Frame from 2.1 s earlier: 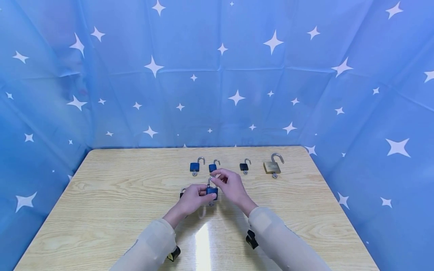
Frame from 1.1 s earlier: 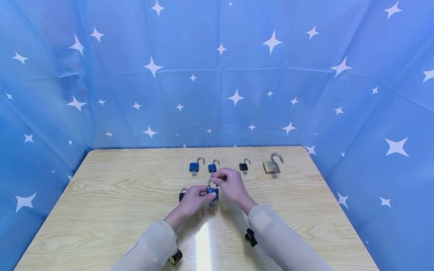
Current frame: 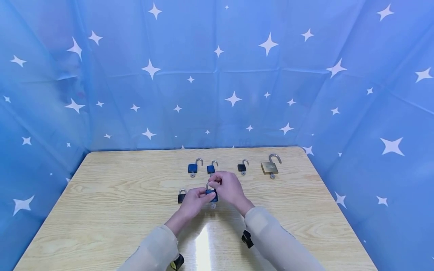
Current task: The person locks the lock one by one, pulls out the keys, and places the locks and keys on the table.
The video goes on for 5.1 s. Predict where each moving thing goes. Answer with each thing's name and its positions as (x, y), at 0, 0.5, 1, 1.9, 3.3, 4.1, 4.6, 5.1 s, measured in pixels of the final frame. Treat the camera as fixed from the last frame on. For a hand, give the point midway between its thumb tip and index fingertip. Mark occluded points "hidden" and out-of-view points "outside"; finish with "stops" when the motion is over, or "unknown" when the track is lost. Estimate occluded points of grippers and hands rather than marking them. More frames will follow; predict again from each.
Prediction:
blue padlock: (212, 195) (211, 196) (210, 197) (203, 193) (203, 191) (202, 191) (200, 187) (199, 187)
silver key: (213, 205) (212, 207) (211, 208) (203, 203) (204, 201) (204, 201) (201, 203) (202, 205)
left hand: (219, 196) (217, 198) (217, 199) (211, 192) (211, 189) (209, 190) (206, 188) (205, 187)
right hand: (214, 184) (213, 185) (213, 186) (219, 192) (210, 201) (209, 202) (206, 205) (207, 209)

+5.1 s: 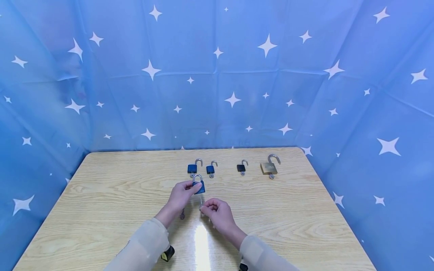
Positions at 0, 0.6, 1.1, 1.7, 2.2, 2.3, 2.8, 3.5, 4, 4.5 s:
blue padlock: (199, 187) (198, 187) (197, 189) (196, 192) stops
left hand: (205, 187) (203, 187) (203, 189) (200, 194) (201, 198) (201, 197) (200, 196) (201, 195) (201, 192) (198, 186)

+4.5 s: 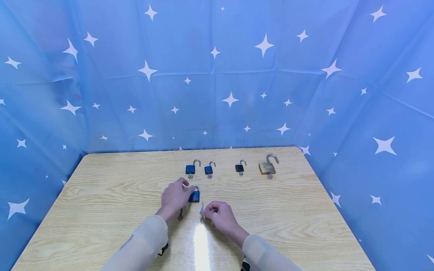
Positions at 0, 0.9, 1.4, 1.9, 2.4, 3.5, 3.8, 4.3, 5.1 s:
silver key: (202, 210) (198, 213) (198, 213) (195, 214) stops
left hand: (196, 187) (186, 188) (186, 188) (185, 188) (186, 188) (186, 189) (187, 189) (187, 187) (190, 175)
right hand: (208, 214) (205, 217) (207, 216) (204, 216) (202, 216) (202, 217) (203, 217) (212, 210) (225, 203)

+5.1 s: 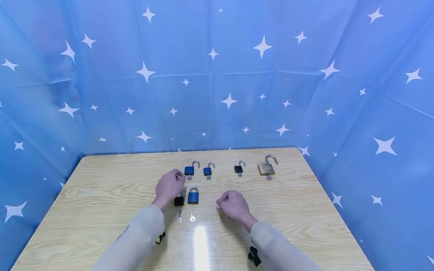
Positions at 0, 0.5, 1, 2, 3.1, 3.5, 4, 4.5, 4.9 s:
blue padlock: (189, 171) (189, 171) (190, 170) (190, 170) (191, 170) (191, 170) (197, 177) (206, 183) (211, 187)
silver key: (189, 178) (189, 178) hidden hidden hidden (193, 179) (198, 186) (206, 192) (210, 196)
left hand: (189, 176) (192, 168) (196, 170) (197, 175) (195, 173) (195, 173) (203, 176) (211, 182) (216, 186)

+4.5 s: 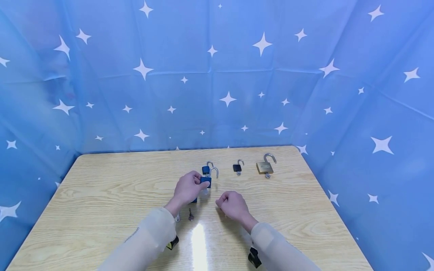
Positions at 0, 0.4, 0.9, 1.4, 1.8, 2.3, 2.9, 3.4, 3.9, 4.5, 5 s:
blue padlock: (205, 182) (211, 186) (213, 188) (215, 190) stops
silver key: (205, 192) (209, 196) (212, 197) (214, 199) stops
left hand: (210, 181) (215, 185) (218, 187) (220, 189) (221, 190) (220, 190) (221, 190) (223, 190) (224, 189) (223, 192) (223, 193)
right hand: (224, 204) (226, 202) (230, 180) (226, 175) (229, 177) (226, 176) (223, 175) stops

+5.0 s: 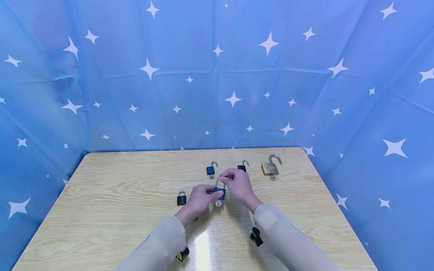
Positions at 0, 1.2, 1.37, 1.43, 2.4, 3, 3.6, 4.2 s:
left hand: (227, 194) (228, 190) (227, 192) (226, 193) (226, 196) (225, 196) (220, 193) (218, 192)
right hand: (225, 178) (226, 177) (224, 178) (224, 179) (223, 181) (227, 180) (230, 194) (223, 202)

